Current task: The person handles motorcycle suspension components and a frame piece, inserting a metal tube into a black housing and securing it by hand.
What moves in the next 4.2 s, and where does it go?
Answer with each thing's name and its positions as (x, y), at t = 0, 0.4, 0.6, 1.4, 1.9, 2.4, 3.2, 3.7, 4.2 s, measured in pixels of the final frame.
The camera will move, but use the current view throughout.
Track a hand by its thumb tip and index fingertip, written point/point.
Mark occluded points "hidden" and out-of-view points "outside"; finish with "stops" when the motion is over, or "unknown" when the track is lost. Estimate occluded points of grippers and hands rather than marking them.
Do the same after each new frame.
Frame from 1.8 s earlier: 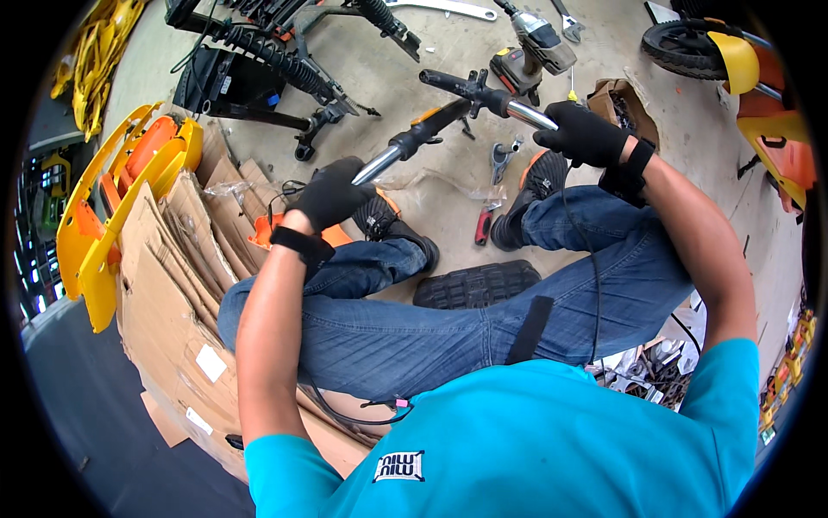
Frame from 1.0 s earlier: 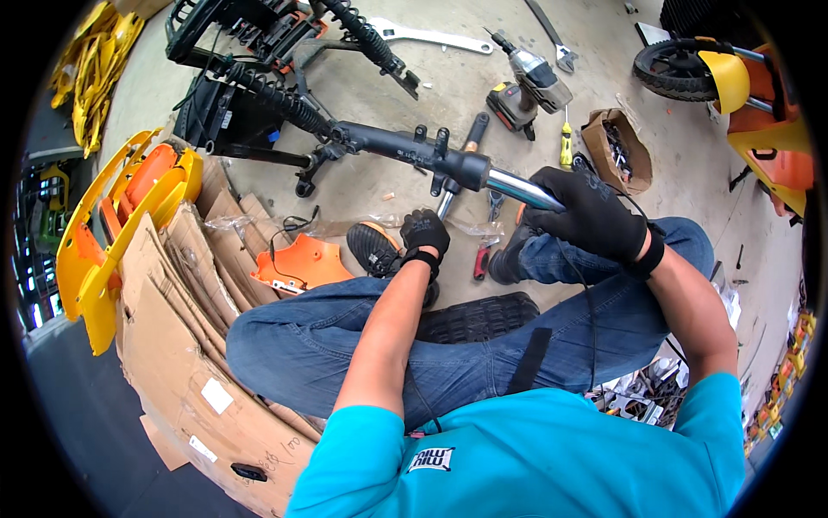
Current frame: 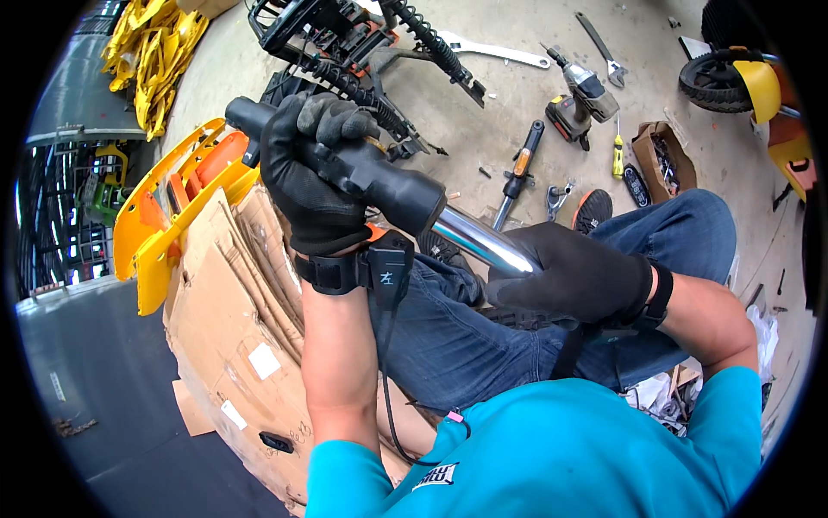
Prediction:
black and chrome fork leg with amber reflector: (395, 190) (382, 152) (365, 144) (357, 165) (367, 155) (410, 159) (417, 129) (434, 116) (421, 130)
left hand: (292, 106)/(294, 125) (276, 99)/(280, 108) (260, 92)/(262, 108) (241, 108)/(249, 125) (223, 101)/(248, 105) (306, 79)/(316, 75) (267, 26)/(280, 31) (358, 86)/(337, 51) (224, 144)/(293, 54)
right hand: (495, 294)/(500, 282) (485, 213)/(499, 192) (469, 212)/(479, 189) (483, 238)/(490, 210) (493, 234)/(495, 215) (488, 230)/(498, 220) (482, 198)/(494, 195) (516, 158)/(533, 143) (515, 173)/(526, 147)

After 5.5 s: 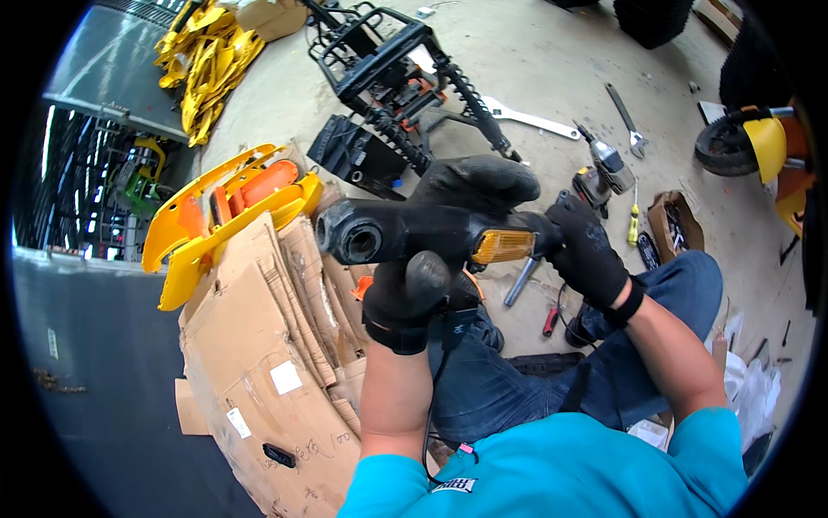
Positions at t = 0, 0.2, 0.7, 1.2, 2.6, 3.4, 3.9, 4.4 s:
black and chrome fork leg with amber reflector: (511, 237) (512, 245) (504, 280) (520, 309) (539, 294) (518, 291) (496, 282) (491, 278)
left hand: (421, 267)/(498, 160) (457, 310)/(509, 176) (531, 307)/(566, 233) (544, 334)/(585, 264) (561, 328)/(581, 266) (551, 319)/(568, 279) (548, 316)/(559, 274) (551, 314)/(567, 275)
right hand: (539, 242)/(543, 231) (539, 243)/(541, 230) (534, 237)/(531, 217) (530, 234)/(533, 221) (487, 246)/(483, 230) (483, 257)/(480, 239) (457, 259)/(453, 237) (444, 250)/(444, 229)

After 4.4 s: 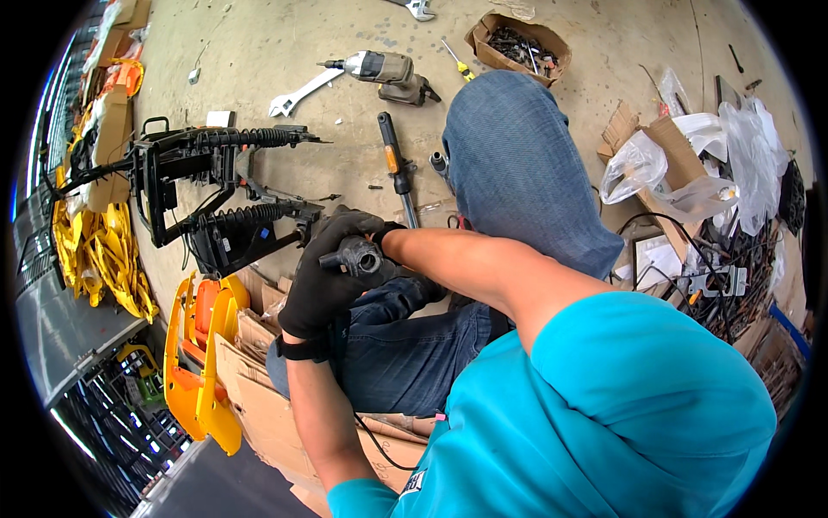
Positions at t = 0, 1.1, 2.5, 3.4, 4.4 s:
black and chrome fork leg with amber reflector: (360, 256) (375, 247) (238, 309) (240, 327) (209, 350)
left hand: (388, 274)/(376, 227) (397, 271)/(382, 223) (173, 324)/(181, 325) (168, 345)/(180, 344) (149, 369)/(163, 377)
right hand: (331, 253)/(318, 236) (332, 251)/(314, 234) (332, 286)/(324, 264) (335, 306)/(332, 282) (297, 341)/(311, 334)

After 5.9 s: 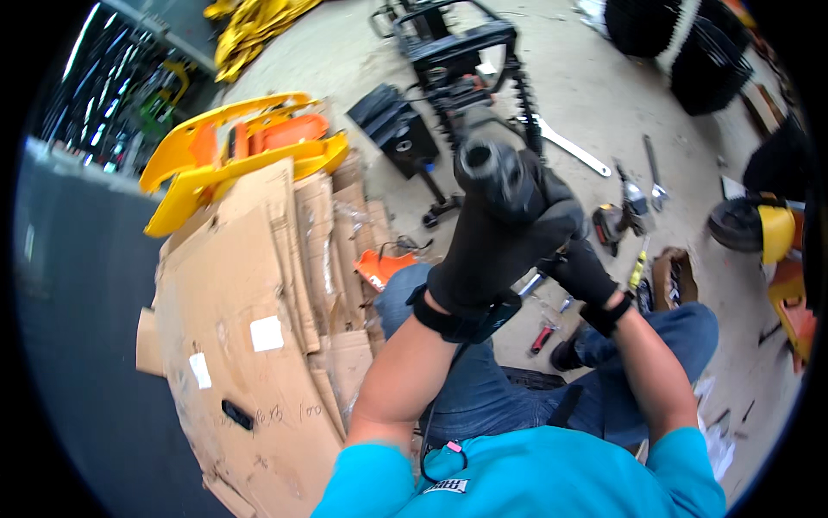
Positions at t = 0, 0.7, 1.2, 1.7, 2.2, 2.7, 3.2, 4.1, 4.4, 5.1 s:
black and chrome fork leg with amber reflector: (505, 181) (564, 280) (549, 289) (553, 311) (570, 323) (547, 310) (532, 300) (551, 277) (565, 275) (553, 272)
left hand: (566, 214)/(556, 200) (617, 294)/(614, 274) (598, 304)/(604, 286) (605, 313)/(609, 299) (606, 313)/(611, 303) (601, 317)/(608, 302) (594, 313)/(598, 297) (601, 303)/(603, 288) (598, 303)/(599, 286) (595, 306)/(605, 291)
right hand: (536, 261)/(536, 245) (534, 269)/(533, 240) (518, 257)/(514, 244) (505, 265)/(501, 247) (517, 251)/(512, 232) (515, 245)/(508, 234) (508, 240)/(500, 229) (503, 248)/(507, 230) (512, 258)/(513, 242) (520, 237)/(519, 229)

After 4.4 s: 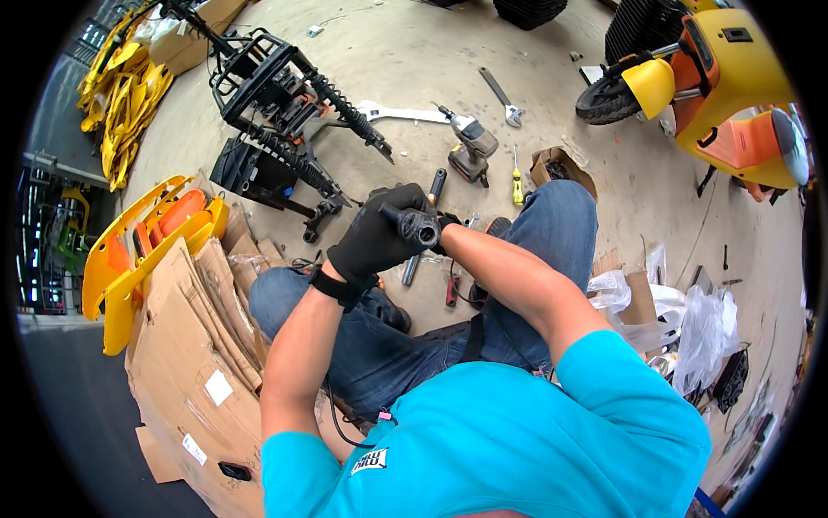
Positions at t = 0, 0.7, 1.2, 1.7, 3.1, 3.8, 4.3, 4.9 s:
black and chrome fork leg with amber reflector: (417, 227) (402, 229) (401, 235) (352, 200) (395, 182) stops
black and chrome fork leg with amber reflector: (430, 203) (430, 203) (430, 203) (430, 203) (435, 228) (393, 193) (381, 241) (406, 268)
left hand: (433, 235)/(423, 220) (428, 239)/(428, 221) (427, 242)/(427, 225) (308, 176)/(320, 178) (289, 216)/(285, 191) (337, 192)/(314, 175) (410, 255)/(401, 229) (431, 266)/(421, 255)
right hand: (377, 235)/(374, 221) (377, 215)/(375, 208) (379, 219)/(369, 197) (391, 233)/(401, 225) (423, 237)/(449, 225) (391, 213)/(392, 207) (394, 239)/(386, 227) (387, 267)/(385, 262)

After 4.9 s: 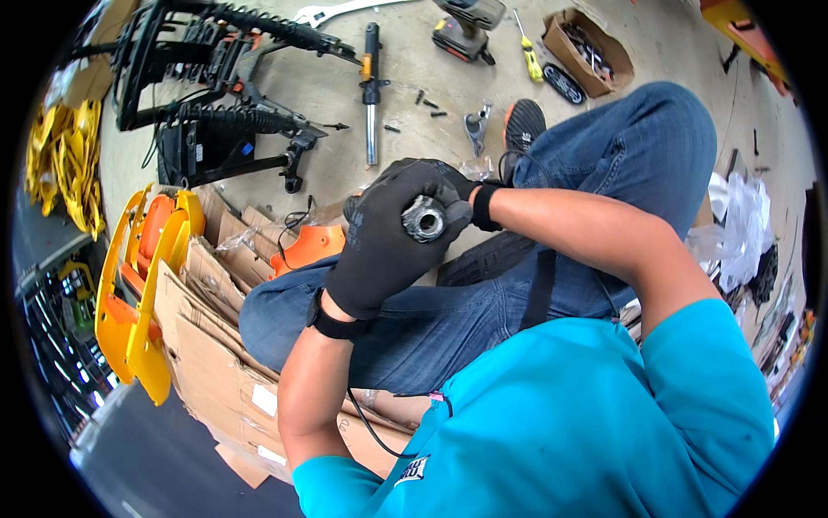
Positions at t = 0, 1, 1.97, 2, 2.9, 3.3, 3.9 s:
black and chrome fork leg with amber reflector: (424, 219) (425, 222) (424, 223) (423, 223) (409, 223) (398, 220) (409, 226)
left hand: (462, 213)/(444, 202) (468, 214)/(459, 198) (480, 214)/(465, 201) (480, 214)/(466, 202) (461, 214)/(452, 207) stops
right hand: (394, 200)/(389, 193) (386, 187)/(377, 183) (374, 186)/(372, 181) (373, 187)/(372, 182) (375, 189)/(369, 184) (374, 189)/(369, 185) (362, 199)/(363, 194)

